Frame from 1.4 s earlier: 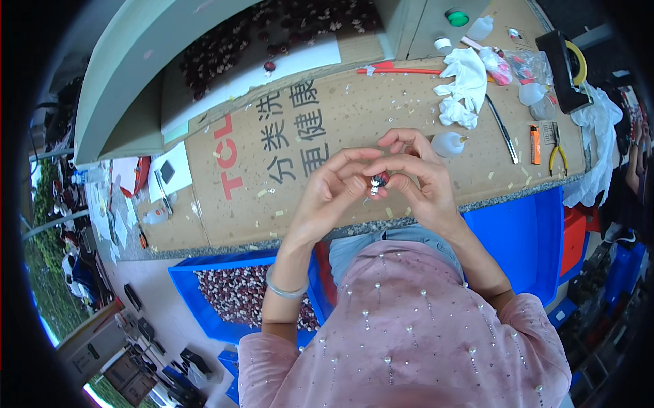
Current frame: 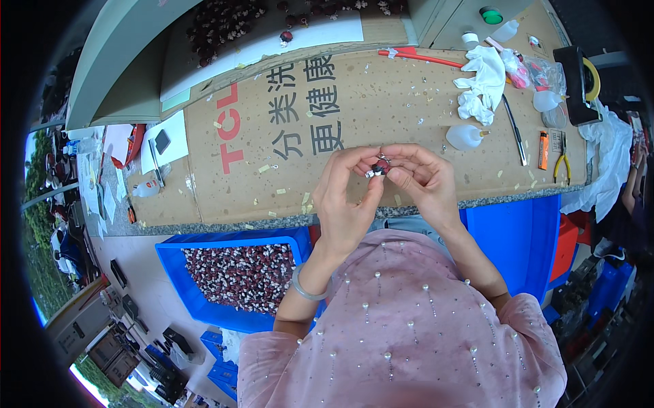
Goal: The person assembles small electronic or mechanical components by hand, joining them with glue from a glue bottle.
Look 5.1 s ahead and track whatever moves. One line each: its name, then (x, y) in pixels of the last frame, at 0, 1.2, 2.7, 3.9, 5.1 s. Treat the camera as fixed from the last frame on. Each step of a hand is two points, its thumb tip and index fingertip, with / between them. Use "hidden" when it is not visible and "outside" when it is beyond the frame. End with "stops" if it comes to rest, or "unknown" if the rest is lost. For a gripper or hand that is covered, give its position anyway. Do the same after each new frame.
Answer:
small maroon, black and white figurine charm: (378, 168) (380, 180) (384, 191) (381, 169) (375, 172)
translucent glue bottle with yellow nozzle: (464, 137) (464, 137) (464, 137) (448, 184) (438, 200)
left hand: (375, 178)/(370, 150) (378, 179)/(393, 175) (382, 188)/(395, 188) (383, 174)/(386, 156) (376, 179)/(377, 157)
right hand: (391, 172)/(385, 149) (399, 186)/(387, 140) (396, 193)/(378, 175) (432, 197)/(455, 160) (417, 208)/(439, 179)

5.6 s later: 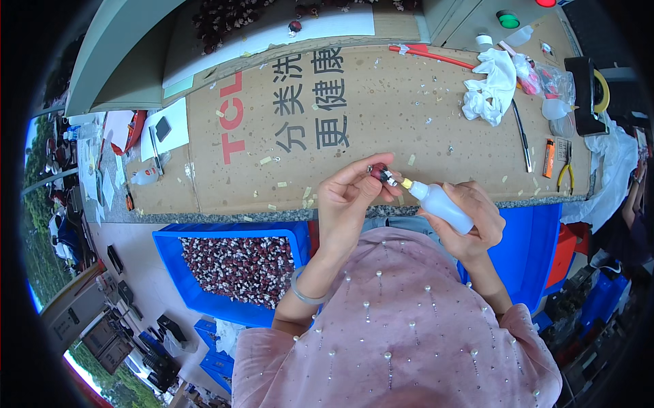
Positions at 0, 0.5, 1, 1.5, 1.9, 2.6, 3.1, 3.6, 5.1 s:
small maroon, black and white figurine charm: (382, 173) (382, 174) (385, 176) (383, 174) (390, 175) (406, 198) (398, 204) (395, 210) (409, 202)
translucent glue bottle with yellow nozzle: (442, 206) (443, 206) (443, 206) (444, 206) (472, 135) (470, 129) stops
left hand: (380, 177)/(387, 156) (379, 176)/(379, 147) (382, 176)/(382, 147) (386, 177)/(374, 144) (391, 179)/(379, 144) (401, 198)/(402, 188) (396, 205)/(392, 198) (392, 210)/(386, 205) (399, 200)/(392, 177)
right hand: (425, 208)/(448, 184) (425, 208)/(447, 185) (423, 210)/(449, 184) (426, 210)/(450, 186) (464, 145)/(475, 120) (419, 200)/(410, 178) (410, 205)/(399, 190) (408, 210)/(397, 196) (419, 195)/(407, 181)

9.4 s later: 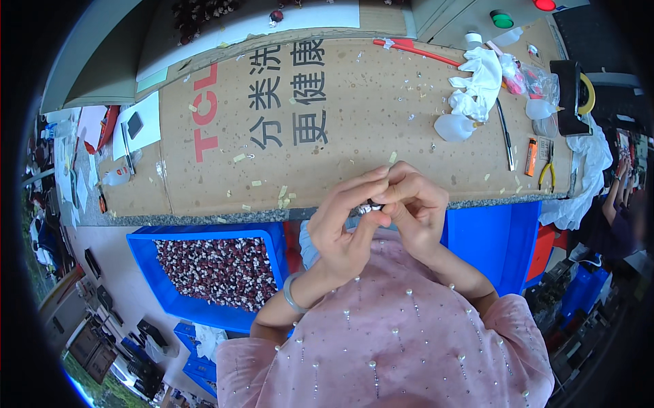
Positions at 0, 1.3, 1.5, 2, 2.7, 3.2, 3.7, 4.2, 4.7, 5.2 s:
small maroon, black and white figurine charm: (372, 206) (373, 200) (373, 199) (372, 198) (372, 190) (374, 183) (371, 181) (370, 197) (371, 202) (365, 203)
left hand: (383, 205)/(378, 183) (387, 203)/(379, 180) (386, 202)/(378, 180) (384, 201)/(376, 180) (383, 196)/(374, 165) (370, 191)/(375, 164) (365, 184)/(373, 160) (367, 200)/(379, 192) (367, 207)/(381, 195) (365, 203)/(376, 201)
right hand: (380, 203)/(377, 201) (382, 199)/(380, 194) (380, 199)/(379, 193) (381, 200)/(380, 195) (381, 190)/(378, 181) (372, 200)/(378, 174) (369, 195)/(374, 173) (386, 197)/(383, 173) (382, 208)/(382, 185) (377, 210)/(380, 187)

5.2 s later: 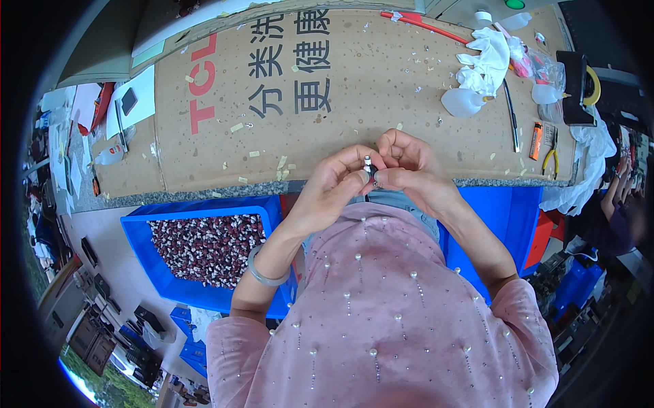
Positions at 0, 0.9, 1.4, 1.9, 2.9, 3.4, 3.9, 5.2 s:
small maroon, black and white figurine charm: (371, 172) (372, 172) (370, 169) (369, 171) (379, 177) (384, 175) (379, 182) (401, 263)
left hand: (370, 173)/(383, 171) (362, 177)/(384, 169) (363, 172)/(382, 166) (361, 174)/(382, 163) (364, 185)/(398, 171) (388, 180)/(402, 161) (381, 189)/(388, 180) (404, 271)/(413, 254)
right hand: (383, 180)/(386, 156) (383, 179)/(384, 157) (380, 174)/(380, 158) (376, 173)/(378, 159) (385, 185)/(397, 158) (394, 178)/(398, 152) (390, 191)/(396, 164) (415, 271)/(424, 238)

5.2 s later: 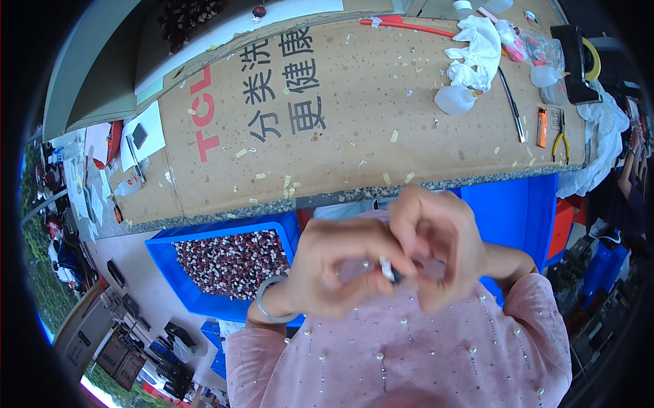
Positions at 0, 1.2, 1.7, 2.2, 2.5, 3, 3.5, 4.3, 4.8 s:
small maroon, black and white figurine charm: (392, 273) (367, 170) (360, 167) (347, 167) (349, 168) (347, 168) (347, 169) (346, 168) (341, 173)
translucent glue bottle with yellow nozzle: (455, 99) (455, 99) (447, 170) (432, 199) (426, 199) (422, 204) (421, 205) (421, 206) (451, 145)
left hand: (397, 280)/(404, 264) (361, 173)/(370, 160) (360, 171)/(362, 156) (350, 171)/(344, 158) (349, 172)/(345, 157) (347, 174)/(344, 158) (346, 176)/(345, 158) (349, 173)/(350, 158) (340, 182)/(342, 164)
right hand: (408, 280)/(411, 249) (441, 109)/(462, 86) (429, 182)/(442, 143) (407, 217)/(434, 179) (402, 215)/(428, 178) (401, 214)/(427, 180) (402, 214)/(426, 182) (399, 214)/(426, 183) (433, 161)/(448, 122)

